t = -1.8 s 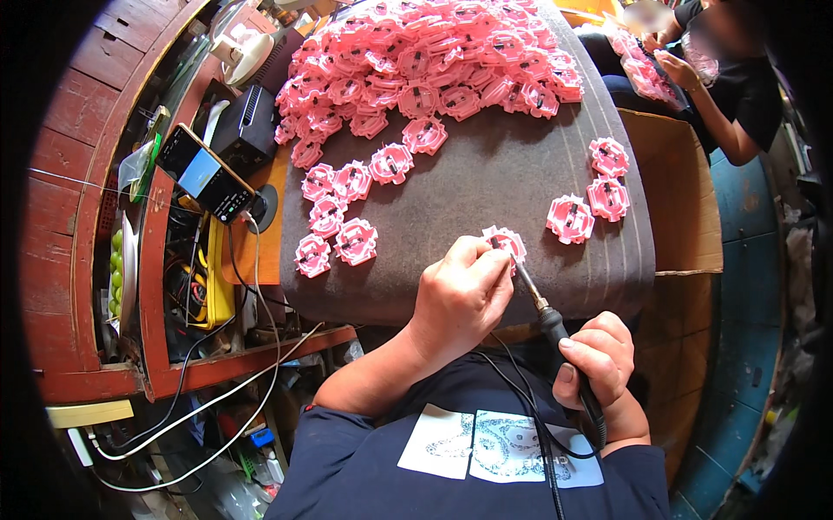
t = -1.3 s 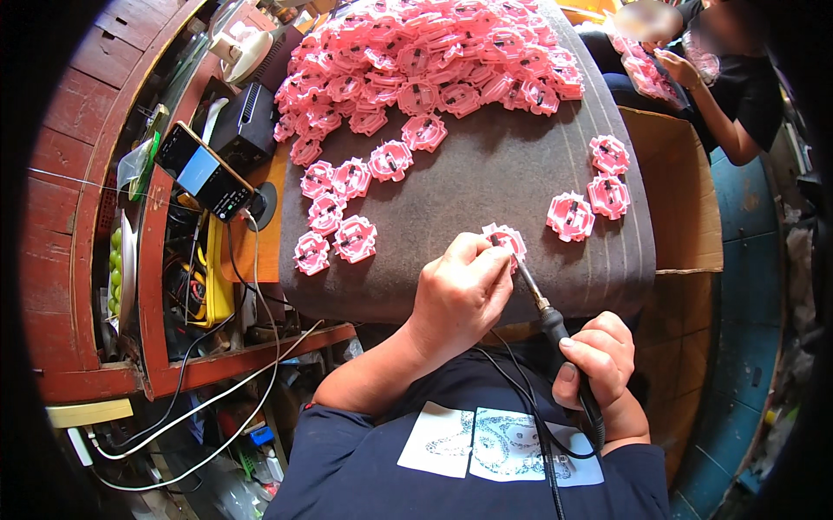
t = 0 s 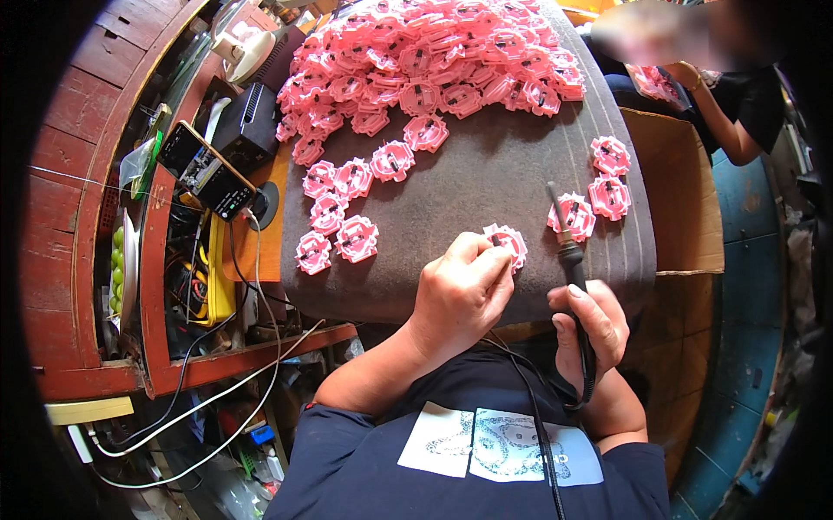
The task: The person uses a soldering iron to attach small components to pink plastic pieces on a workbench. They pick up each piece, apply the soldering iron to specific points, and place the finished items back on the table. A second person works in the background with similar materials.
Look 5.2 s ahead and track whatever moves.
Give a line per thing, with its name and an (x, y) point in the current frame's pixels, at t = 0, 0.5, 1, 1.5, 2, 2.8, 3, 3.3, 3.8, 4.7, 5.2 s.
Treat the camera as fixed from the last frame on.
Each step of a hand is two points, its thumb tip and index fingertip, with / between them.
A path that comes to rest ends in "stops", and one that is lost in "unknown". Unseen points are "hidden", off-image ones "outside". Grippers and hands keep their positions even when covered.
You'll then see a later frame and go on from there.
black soldering iron: (570, 257) (561, 201) (556, 198) (555, 197) (612, 176) (562, 207) (558, 206) (560, 197) (568, 232) (582, 238) (544, 316)
pink plastic piece: (505, 246) (504, 244) (504, 245) (502, 245) (554, 212) (565, 203) stops
pink plastic piece: (357, 238) (357, 238) (357, 238) (357, 238) (378, 236) (498, 243) stops
pink plastic piece: (571, 217) (571, 217) (571, 217) (571, 217) (600, 200) (614, 202) stops
left hand: (506, 268)/(508, 259) (507, 267)/(509, 258) (508, 268)/(509, 257) (504, 268)/(506, 250) (400, 264)/(390, 240) (495, 270)/(500, 257) (495, 272)/(500, 258) (497, 270)/(508, 248) (498, 263)/(505, 247) (491, 266)/(499, 251) (491, 266)/(500, 250)
right hand: (547, 311)/(560, 288) (517, 282)/(528, 241) (509, 278)/(523, 235) (508, 276)/(524, 236) (562, 238)/(578, 200) (521, 279)/(519, 255) (520, 282)/(517, 254) (516, 269)/(521, 243) (503, 292)/(510, 276) (531, 340)/(563, 276) (549, 352)/(557, 341)

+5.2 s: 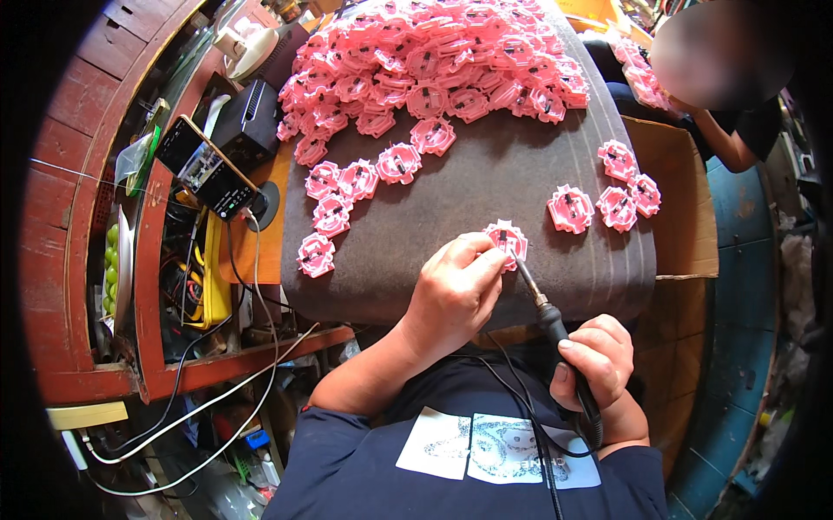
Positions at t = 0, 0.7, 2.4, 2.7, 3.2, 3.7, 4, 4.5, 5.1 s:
black soldering iron: (551, 320) (548, 323) (567, 202) (570, 203) (569, 206) (576, 190) (625, 175) (578, 201) (569, 207)
pink plastic piece: (570, 208) (570, 208) (570, 208) (570, 208) (570, 208) (570, 208) (614, 185) hidden hidden
pink plastic piece: (505, 244) (505, 245) (505, 245) (505, 245) (506, 245) (514, 230) (571, 200) (600, 189) (600, 189)
pink plastic piece: (432, 135) (432, 135) (432, 135) (432, 135) (432, 135) (435, 134) (461, 163) (507, 221) (510, 244)
pink plastic piece: (617, 208) (617, 208) (617, 208) (617, 208) (617, 208) (617, 208) (649, 206) hidden hidden
left hand: (497, 270)/(506, 254) (496, 269)/(504, 255) (498, 269)/(507, 253) (498, 269)/(506, 253) (497, 269)/(506, 251) (442, 162)/(442, 129) (475, 208)/(489, 171) (488, 252)/(505, 221) (504, 275)/(516, 255)
right hand: (555, 355)/(564, 343) (555, 356)/(560, 345) (510, 277)/(524, 235) (510, 274)/(524, 236) (511, 274)/(523, 237) (523, 257)/(533, 215) (577, 221)/(589, 184) (516, 269)/(531, 237) (517, 275)/(523, 246)

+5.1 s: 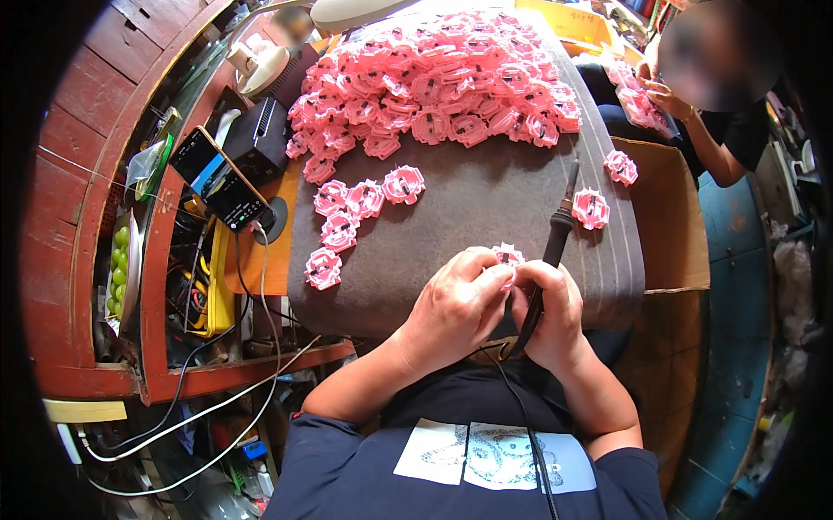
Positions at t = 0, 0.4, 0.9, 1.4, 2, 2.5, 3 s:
black soldering iron: (561, 225) (568, 224) (573, 258) (580, 253) (548, 330) stops
right hand: (513, 290)/(519, 262) (515, 288)/(524, 267) (510, 303)/(517, 290) (513, 310)/(531, 290) (554, 362)/(558, 351) stops

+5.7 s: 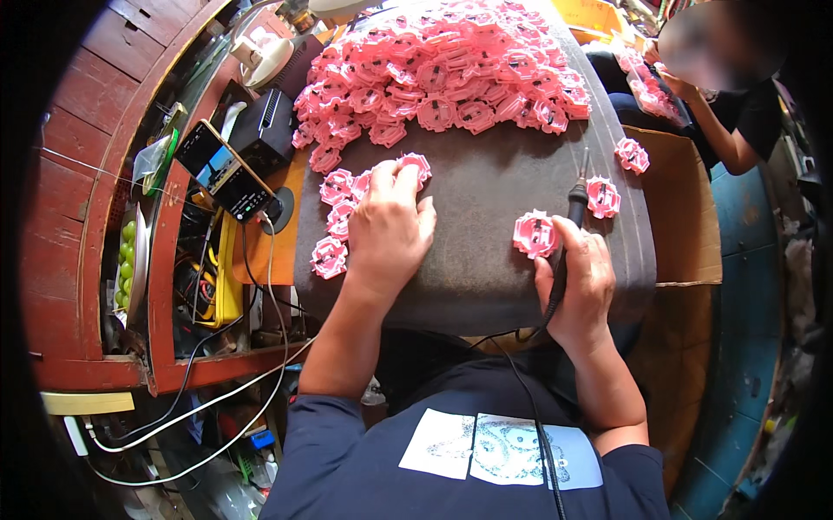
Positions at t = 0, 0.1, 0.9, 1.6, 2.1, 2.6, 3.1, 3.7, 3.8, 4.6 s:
black soldering iron: (577, 199) (584, 198) (568, 241) (549, 235) (547, 226) (551, 246) (554, 238) (557, 318) (554, 322) (549, 327)
pink plastic piece: (411, 172) (412, 171) (502, 263) (509, 260) (509, 251) stops
left hand: (431, 204)/(425, 175) (421, 200)/(412, 168) (505, 299)/(504, 278) (509, 293)/(506, 269) (508, 280)/(518, 266) (510, 275)/(515, 263) stops
right hand: (543, 261)/(554, 216) (549, 257)/(562, 212) (533, 290)/(545, 271) (531, 286)/(528, 268) (526, 279)/(530, 253) (516, 298)/(522, 281) (522, 292)/(530, 267) (547, 364)/(559, 339) (549, 361)/(556, 342) (554, 359)/(550, 345)

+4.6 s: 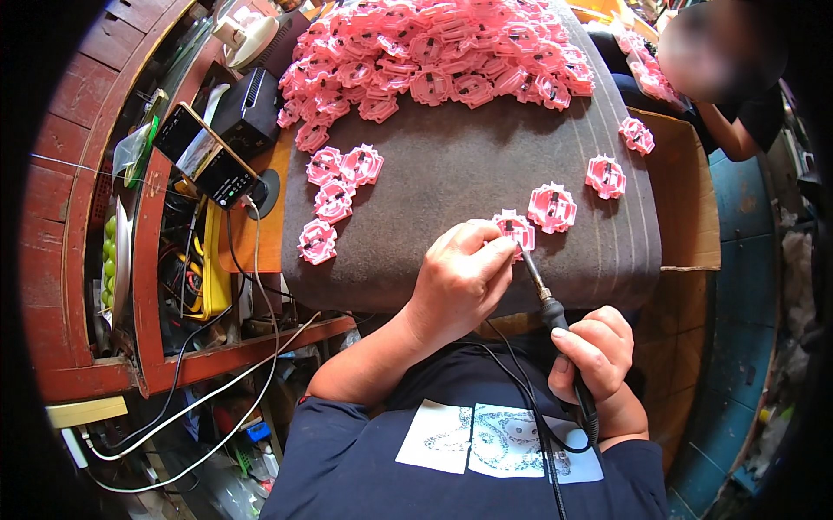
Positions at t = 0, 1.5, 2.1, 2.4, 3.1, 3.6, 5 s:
black soldering iron: (553, 313) (553, 227) (555, 230) (555, 229) (556, 229) (524, 205) (536, 205)
pink plastic piece: (513, 234) (511, 236) (512, 236) (512, 235) (513, 235) (503, 234) (558, 203)
pink plastic piece: (316, 242) (316, 242) (316, 242) (316, 242) (316, 242) (316, 243) (500, 235)
left hand: (507, 261)/(513, 246) (506, 262)/(511, 246) (507, 263)/(513, 246) (506, 261)/(512, 244) (507, 261)/(513, 244) (342, 249)/(326, 230) (496, 264)/(512, 246)
right hand: (557, 347)/(554, 333) (532, 272)/(530, 253) (531, 282)/(531, 260) (530, 283)/(530, 259) (530, 281)/(531, 259) (500, 267)/(496, 233) (515, 261)/(514, 235)

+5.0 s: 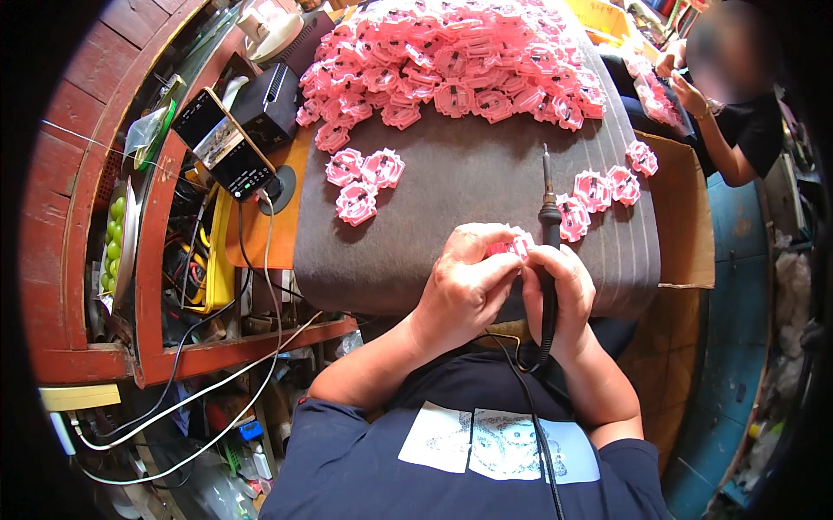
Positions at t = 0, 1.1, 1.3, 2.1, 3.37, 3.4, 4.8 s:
black soldering iron: (549, 218) (565, 284) (562, 306) (555, 321) (556, 216) (550, 213) (549, 217)
right hand: (525, 271)/(529, 245) (560, 350)/(575, 291) (561, 352)/(571, 317) (559, 359)/(562, 330) (531, 272)/(532, 246) (526, 269)/(526, 240) (523, 270)/(523, 241)

